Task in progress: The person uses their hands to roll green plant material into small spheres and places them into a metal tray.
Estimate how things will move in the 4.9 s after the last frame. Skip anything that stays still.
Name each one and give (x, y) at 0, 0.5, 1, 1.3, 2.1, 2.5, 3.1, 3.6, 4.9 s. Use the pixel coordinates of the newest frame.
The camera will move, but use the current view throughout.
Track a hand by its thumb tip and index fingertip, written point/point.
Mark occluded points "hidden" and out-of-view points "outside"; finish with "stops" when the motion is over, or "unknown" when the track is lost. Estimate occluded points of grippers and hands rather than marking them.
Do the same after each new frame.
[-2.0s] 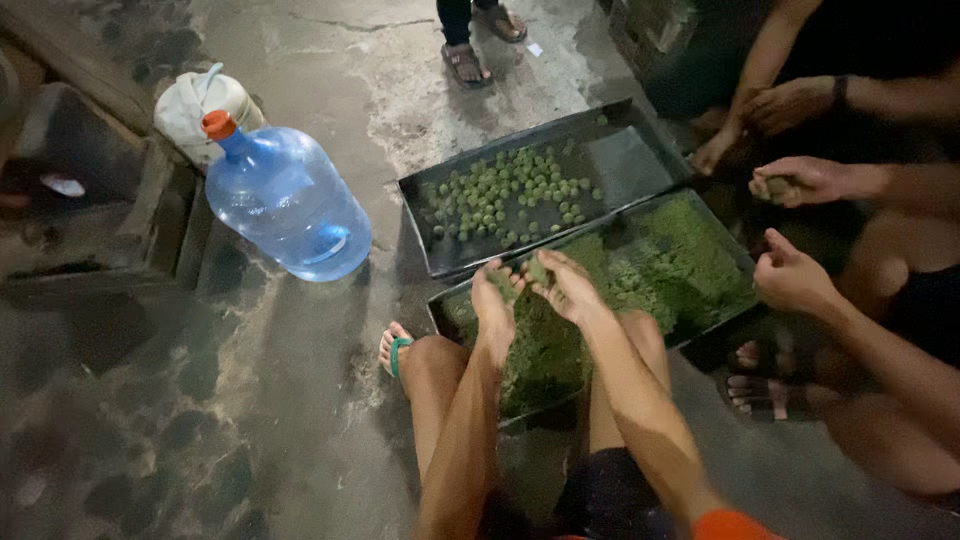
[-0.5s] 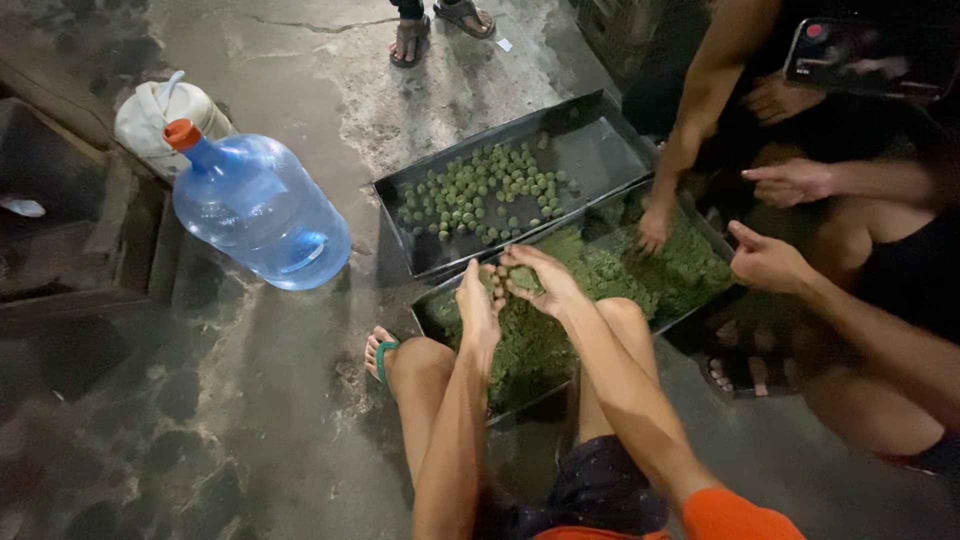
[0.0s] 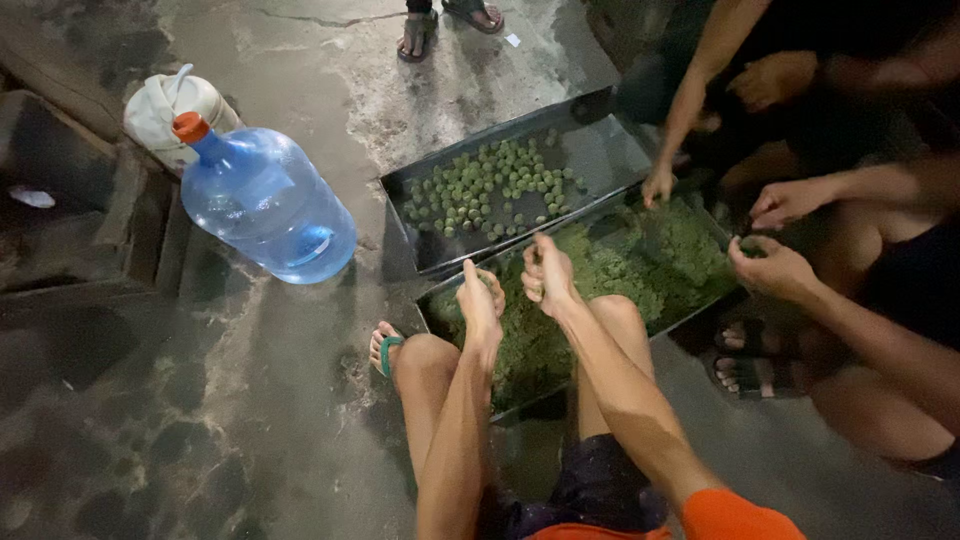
green plant paste lump: (486, 280) (484, 271) (487, 279) (489, 283) (502, 281) (493, 281) (491, 290) (479, 318) (470, 311)
green plant paste lump: (537, 258) (529, 275) (522, 281) (518, 286) (521, 281) (523, 278) (521, 282) (518, 285) (516, 293)
left hand: (466, 264)/(490, 283) (465, 258)/(484, 262) (458, 262)/(489, 284) (457, 266)/(492, 280) (485, 261)/(494, 278) (472, 269)/(495, 273) (478, 270)/(502, 273) (473, 297)/(483, 293) (478, 301)/(474, 294)
right hand: (538, 238)/(534, 260) (526, 238)/(515, 257) (543, 235)/(540, 269) (513, 258)/(506, 264) (540, 238)/(528, 262) (523, 256)/(517, 256) (545, 232)/(539, 257) (515, 252)/(501, 260) (519, 258)/(500, 269)

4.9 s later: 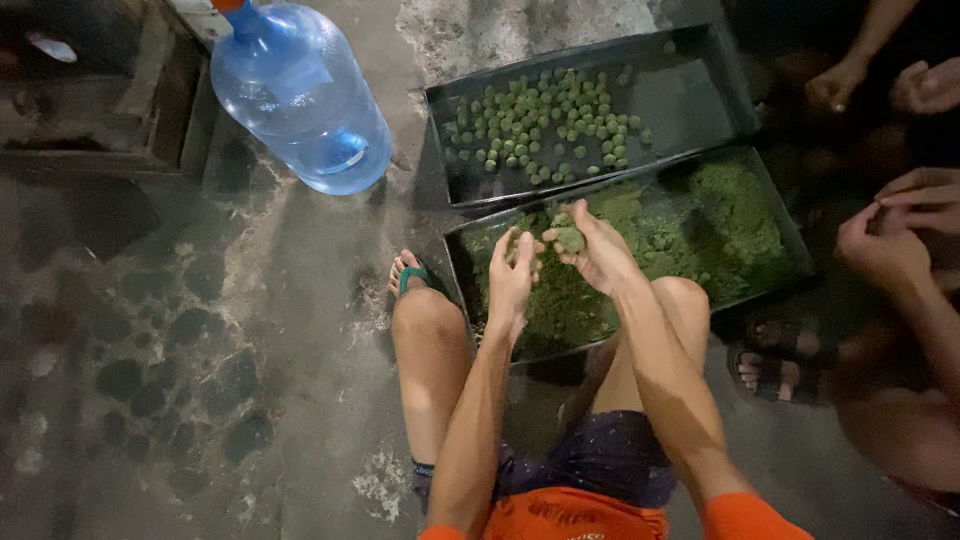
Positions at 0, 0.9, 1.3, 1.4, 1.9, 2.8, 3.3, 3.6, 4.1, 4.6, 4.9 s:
green plant paste lump: (513, 247) (533, 258) (535, 264) (535, 264) (529, 264) hidden hidden (520, 256) stops
left hand: (525, 239)/(520, 230) (520, 242)/(535, 243) (521, 238)/(537, 242) (519, 239)/(540, 244) (512, 238)/(536, 243) (524, 235)/(524, 242) (514, 237)/(520, 247) (507, 238)/(517, 245) (491, 237)/(514, 265) (506, 239)/(525, 240) (483, 239)/(517, 266)
right hand: (581, 201)/(556, 208) (567, 214)/(550, 216) (591, 204)/(556, 215) (598, 198)/(559, 214) (585, 205)/(565, 224) (543, 227)/(525, 227) (531, 250)/(527, 246) (550, 227)/(544, 229) (594, 194)/(596, 237) (565, 218)/(547, 224) (585, 200)/(585, 242)

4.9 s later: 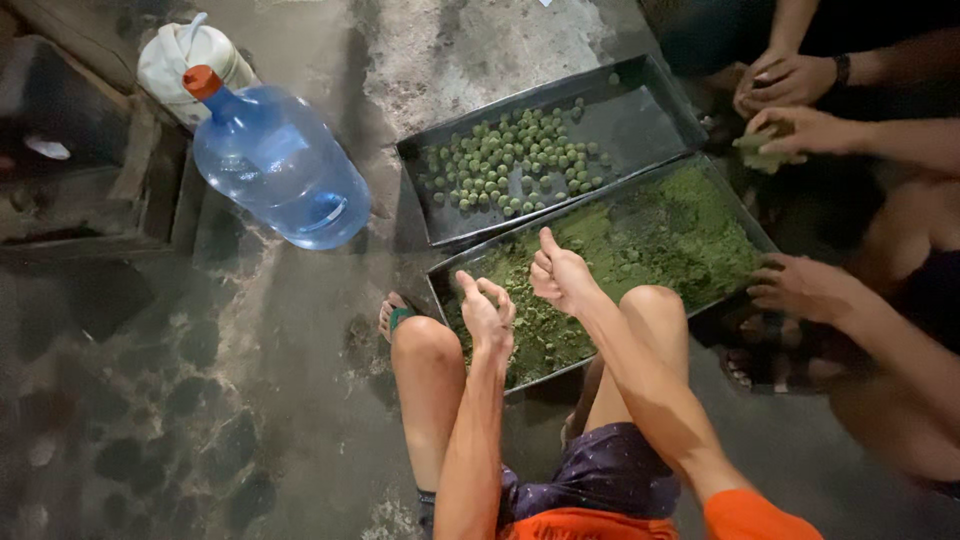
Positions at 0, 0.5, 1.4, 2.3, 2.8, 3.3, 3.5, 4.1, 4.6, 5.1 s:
left hand: (456, 276)/(492, 297) (461, 277)/(487, 276) (465, 276)/(496, 284) (460, 277)/(485, 306) (468, 274)/(490, 300) (470, 280)/(489, 302) (469, 281)/(487, 302) (473, 277)/(499, 281) (463, 278)/(491, 303) (470, 276)/(498, 283)
right hand: (547, 228)/(552, 266) (535, 234)/(518, 255) (545, 235)/(533, 261) (546, 232)/(553, 271) (539, 237)/(540, 266) (536, 250)/(522, 257) (549, 236)/(528, 255) (537, 246)/(523, 258) (551, 234)/(557, 275) (543, 233)/(552, 275)

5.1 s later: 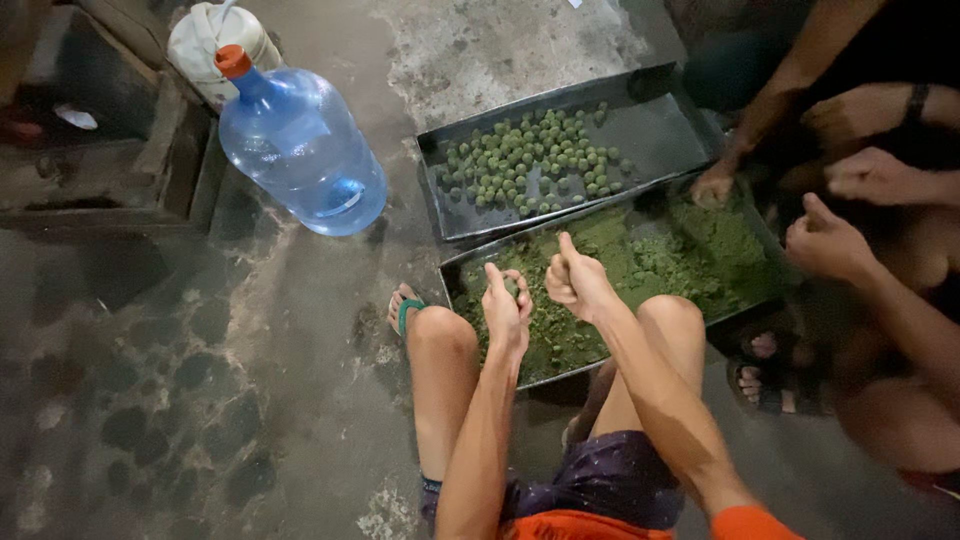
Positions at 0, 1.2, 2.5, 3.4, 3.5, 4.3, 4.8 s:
left hand: (486, 270)/(514, 279) (498, 273)/(505, 281) (491, 265)/(513, 281) (492, 265)/(515, 278) (491, 264)/(512, 280) (479, 270)/(502, 294) (482, 267)/(507, 292)
right hand: (563, 230)/(570, 274) (516, 292)/(510, 276) (553, 243)/(546, 269) (569, 231)/(572, 272) (570, 231)/(573, 271) (569, 232)/(563, 269) (567, 234)/(572, 274)

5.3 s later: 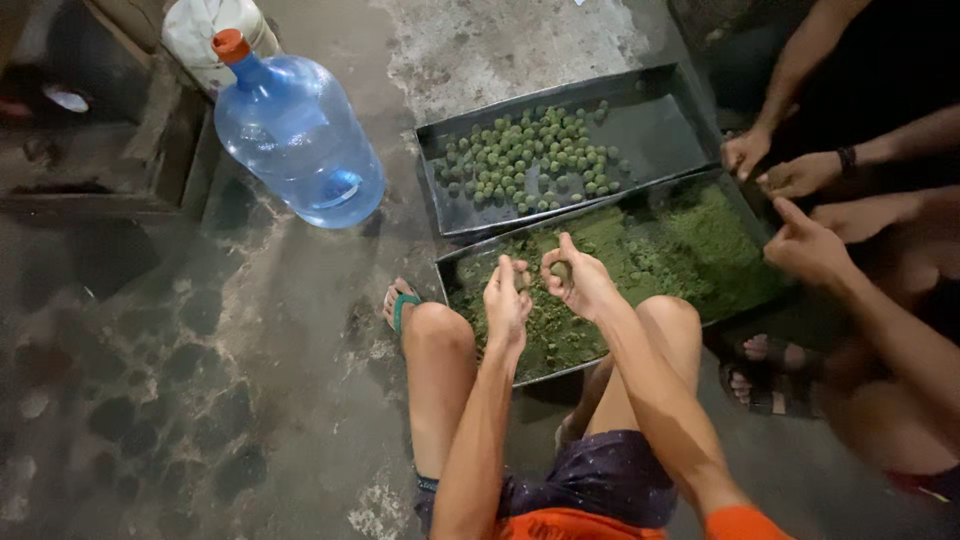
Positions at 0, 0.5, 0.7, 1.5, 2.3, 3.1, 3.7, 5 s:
left hand: (500, 261)/(524, 270) (498, 258)/(520, 278) (482, 261)/(507, 288) (468, 266)/(495, 288) (510, 266)/(515, 265) stops
right hand: (566, 235)/(552, 261) (560, 238)/(548, 259) (572, 229)/(568, 268) (576, 227)/(570, 262) (548, 248)/(538, 262) (526, 278)/(514, 261) (519, 288)/(512, 267) (524, 275)/(523, 261)

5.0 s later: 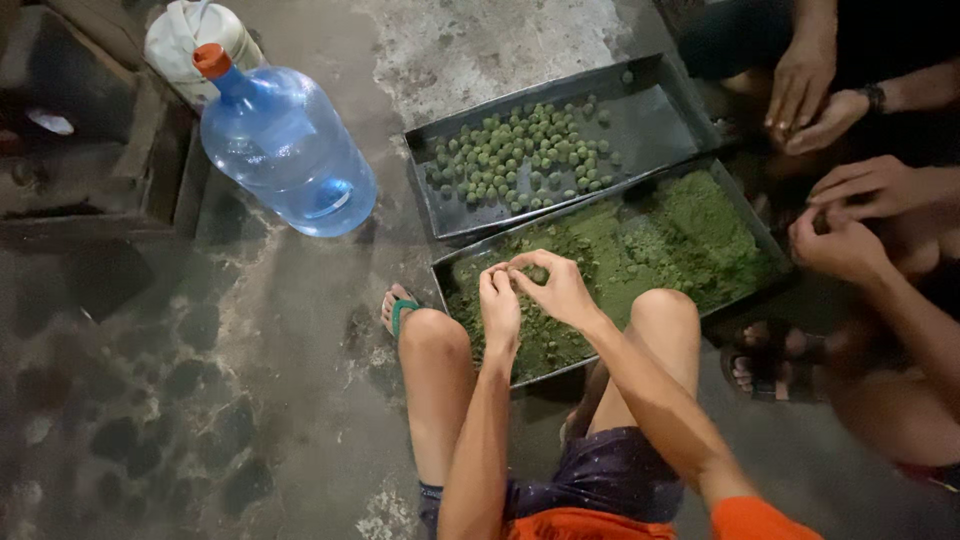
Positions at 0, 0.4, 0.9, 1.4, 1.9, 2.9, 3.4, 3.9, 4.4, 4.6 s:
left hand: (497, 269)/(508, 264) (493, 271)/(506, 270) (495, 264)/(506, 267) (487, 262)/(509, 275) (494, 263)/(505, 267) (473, 265)/(498, 293) (491, 260)/(513, 277) (477, 269)/(501, 271) (465, 258)/(492, 290) (482, 260)/(506, 279)
right hand: (515, 274)/(514, 260) (519, 267)/(518, 257) (525, 266)/(521, 255) (543, 240)/(551, 279) (535, 254)/(529, 262) (538, 246)/(547, 283) (534, 249)/(530, 279) (527, 260)/(522, 273) (532, 244)/(538, 279) (526, 254)/(517, 268)

